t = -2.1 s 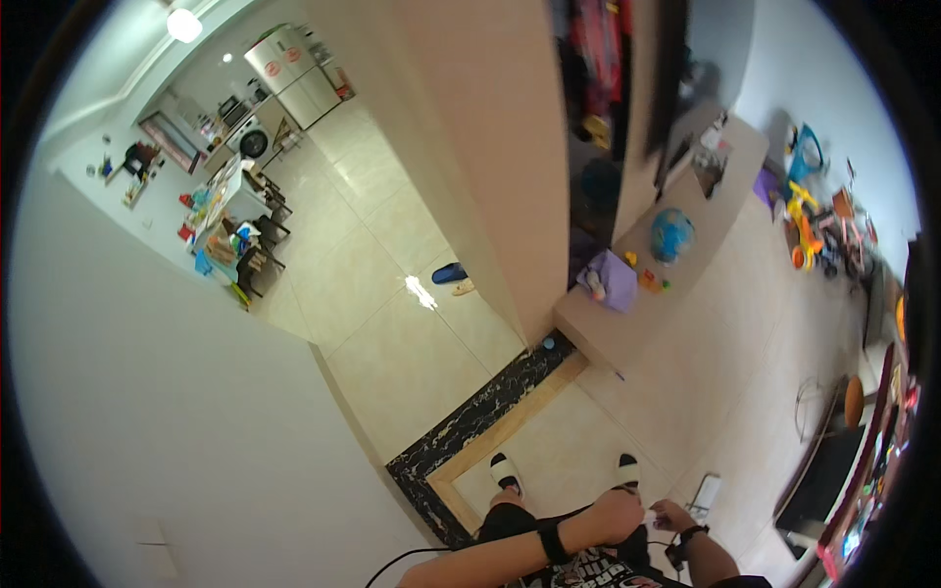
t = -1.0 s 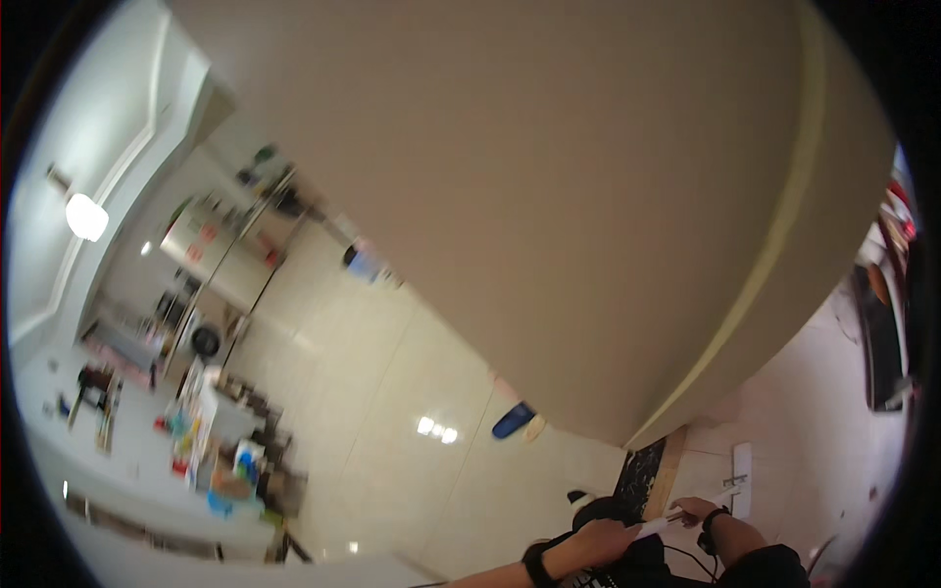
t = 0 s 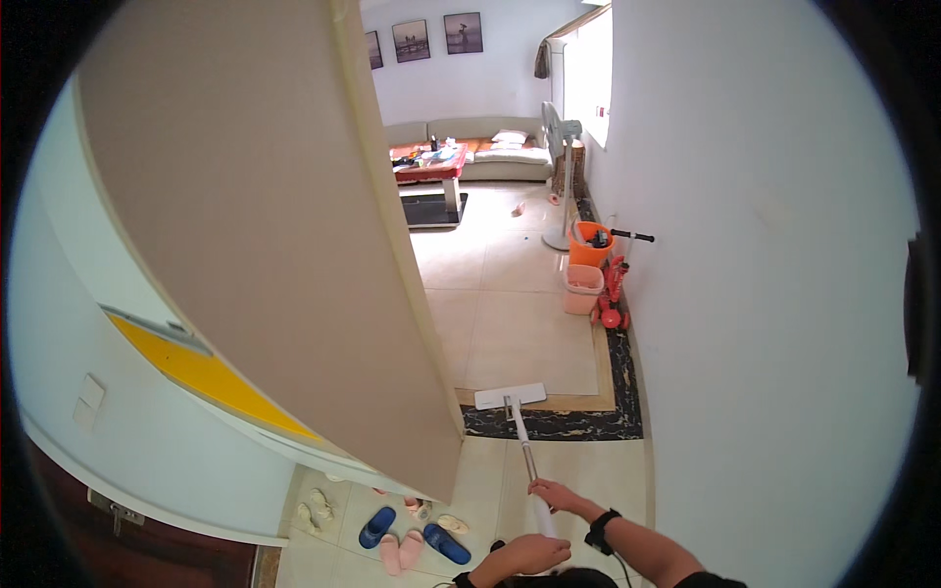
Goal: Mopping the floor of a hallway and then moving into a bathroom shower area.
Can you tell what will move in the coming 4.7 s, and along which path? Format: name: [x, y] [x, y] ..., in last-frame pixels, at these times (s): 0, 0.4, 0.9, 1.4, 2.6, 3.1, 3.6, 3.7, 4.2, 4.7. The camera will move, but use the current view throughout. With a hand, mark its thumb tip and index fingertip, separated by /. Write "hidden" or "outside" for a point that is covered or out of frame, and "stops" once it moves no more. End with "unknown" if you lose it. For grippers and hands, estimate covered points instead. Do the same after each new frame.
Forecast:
white flat mop: [525, 445] [569, 535] outside outside hidden outside outside outside outside outside
left hand: [565, 555]/[561, 554] outside outside outside unknown
right hand: [533, 489]/[531, 492] [567, 582]/[564, 567] outside unknown

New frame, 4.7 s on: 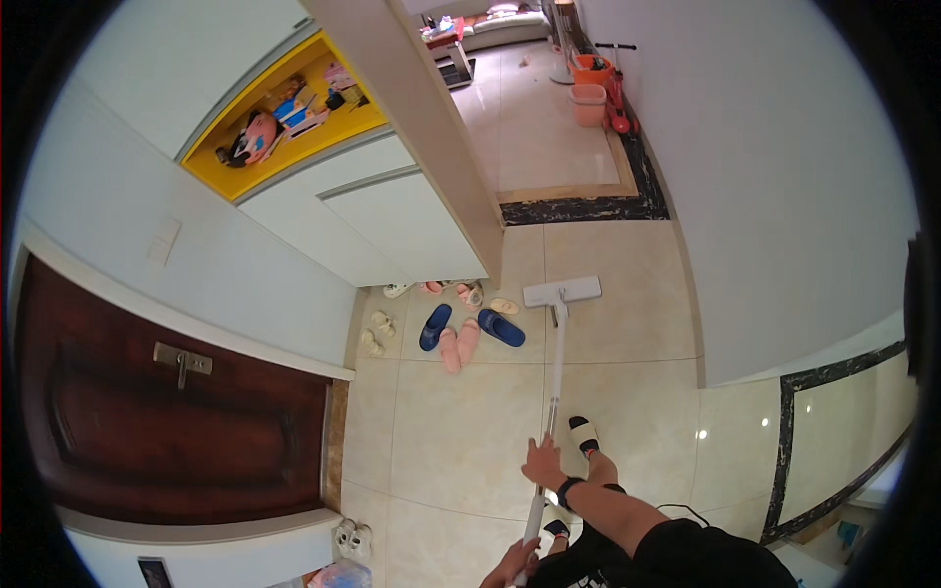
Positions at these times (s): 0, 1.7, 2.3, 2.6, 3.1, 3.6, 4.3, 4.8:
white flat mop: [554, 400] [537, 305] [517, 418] [501, 475] [517, 431] [536, 312] [543, 358] [526, 454]
small cream child's slipper: [504, 306] [504, 306] [510, 317] [502, 346] [509, 323] [522, 248] [521, 274] [520, 337]
navy blue slipper: [501, 328] [501, 328] [501, 328] [460, 368] [482, 343] stops
left hand: [538, 540]/[536, 547] [543, 428]/[538, 428] [505, 566]/[499, 561] outside [494, 583]/[491, 572] [530, 447]/[520, 442] [536, 510]/[526, 502] outside
right hand: [527, 467]/[537, 439] [537, 350]/[540, 328] [507, 468]/[514, 446] [487, 521]/[498, 500] [504, 482]/[511, 464] [529, 361]/[531, 346] [530, 414]/[533, 399] [510, 498]/[517, 486]

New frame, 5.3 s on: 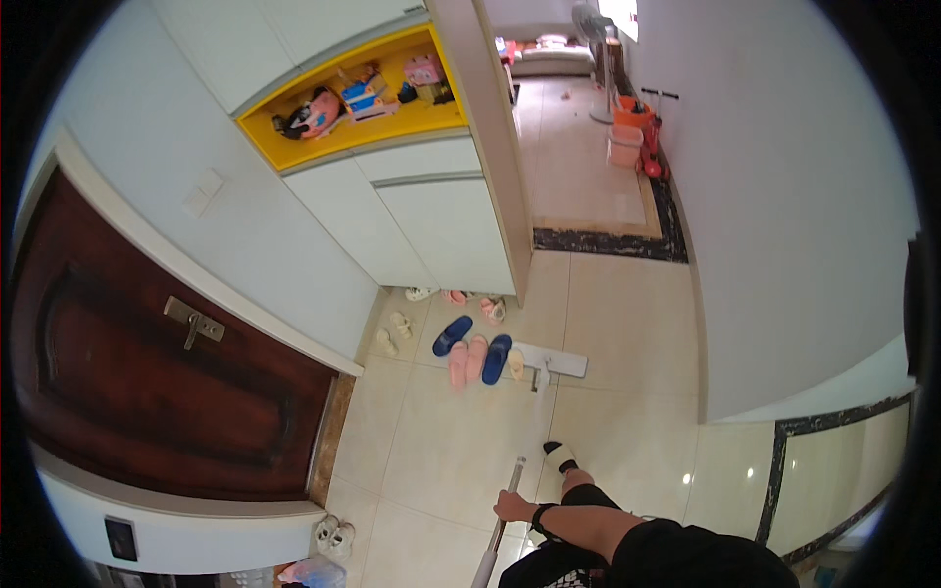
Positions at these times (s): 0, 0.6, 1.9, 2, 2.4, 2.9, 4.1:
white flat mop: [520, 462] [498, 439] [531, 451] [539, 447] [567, 357] [565, 331] [520, 495]
small cream child's slipper: [516, 363] [483, 348] [473, 361] stops
navy blue slipper: [497, 359] [464, 352] stops
pink slipper: [476, 357] [445, 358] stops
pink slipper: [457, 365] [430, 363] stops
left hand: outside [469, 583]/[459, 564] outside/[473, 578] outside/[476, 569] [532, 481]/[522, 468] [553, 448]/[545, 447] outside
right hand: [499, 512]/[505, 510] [479, 483]/[485, 482] [507, 490]/[514, 486] [511, 484]/[519, 484] [543, 394]/[545, 395] [547, 384]/[567, 362] [491, 538]/[500, 543]

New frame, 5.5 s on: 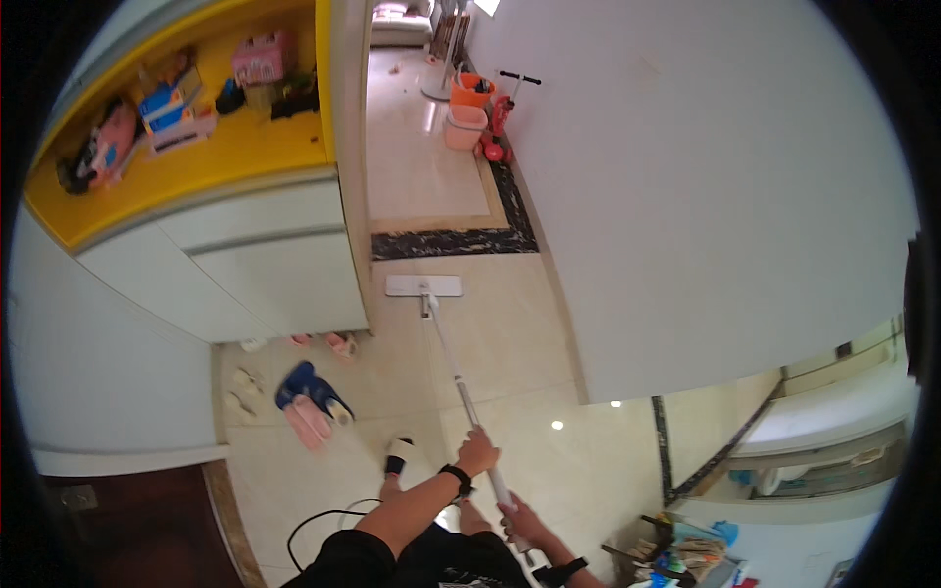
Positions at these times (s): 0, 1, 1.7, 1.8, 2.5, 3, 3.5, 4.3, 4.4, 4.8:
white flat mop: [462, 385] [505, 568] [525, 453] [531, 405] [522, 352] [555, 493] [563, 503] [519, 336] [515, 333] [535, 416]
left hand: [495, 450]/[472, 429] [499, 578]/[493, 579] [530, 499]/[503, 476] [534, 451]/[506, 429] [534, 408]/[522, 383] [570, 546]/[558, 537] [592, 558]/[574, 555] [542, 408]/[536, 405] [544, 402]/[535, 396] [572, 491]/[559, 476]
right hand: [498, 507]/[500, 495] outside [562, 582]/[568, 566] [568, 529]/[575, 510] [568, 474]/[575, 454] outside outside [576, 442]/[573, 438] [563, 439]/[561, 433] [582, 546]/[587, 531]

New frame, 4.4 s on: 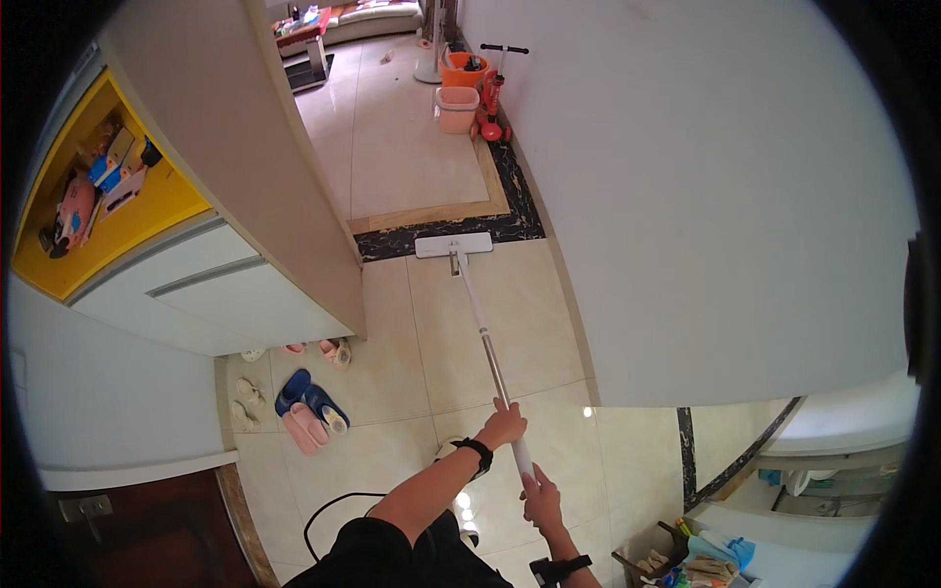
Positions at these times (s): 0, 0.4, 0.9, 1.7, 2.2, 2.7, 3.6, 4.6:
white flat mop: [487, 341] [503, 441] [525, 564] [500, 382] [500, 412] [546, 576] [540, 375] [621, 487]
left hand: [524, 420]/[517, 410] [547, 524]/[537, 503] outside [526, 466]/[527, 460] [524, 487]/[531, 480] outside [558, 436]/[556, 418] [619, 541]/[619, 528]
right hand: [527, 476]/[531, 464] [545, 587]/[555, 571] outside [550, 542]/[553, 531] [541, 561]/[543, 550] outside [599, 518]/[600, 513] outside

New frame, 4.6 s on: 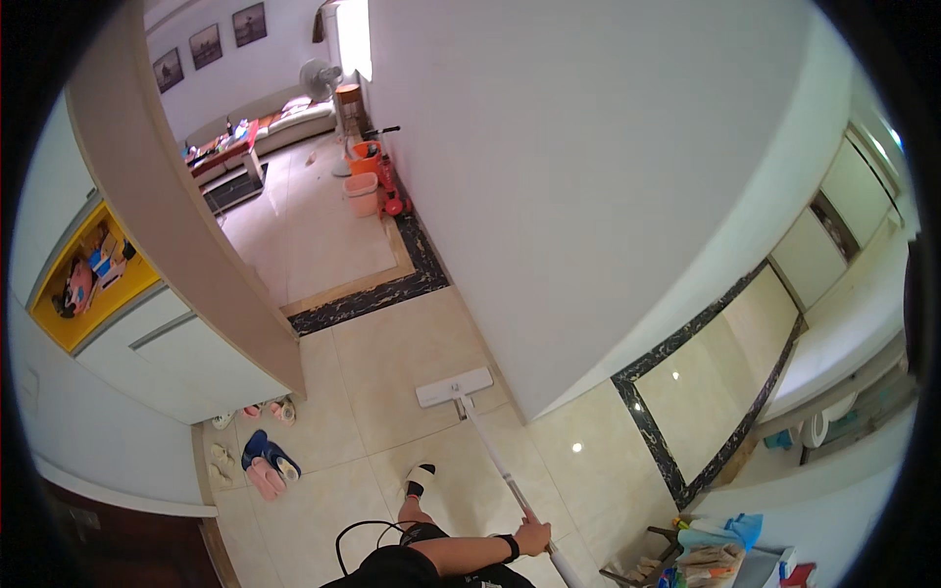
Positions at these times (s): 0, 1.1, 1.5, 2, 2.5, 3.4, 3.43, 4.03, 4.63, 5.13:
white flat mop: [509, 479] [471, 353] [440, 323] [504, 447] [538, 511] [438, 318] [437, 315] [443, 331] [466, 427] [483, 539]
left hand: [542, 544]/[540, 530] [512, 411]/[507, 400] [473, 381]/[470, 366] [547, 525]/[538, 504] [576, 574]/[573, 566] [483, 375]/[480, 358] [478, 371]/[475, 352] [474, 410]/[474, 419] [499, 543]/[491, 549] outside
right hand: outside [541, 435]/[552, 434] [492, 406]/[502, 400] [581, 578]/[593, 565] outside [504, 401]/[513, 388] [497, 397]/[505, 385] [488, 382]/[490, 394] [457, 507]/[456, 498] [474, 583]/[486, 579]

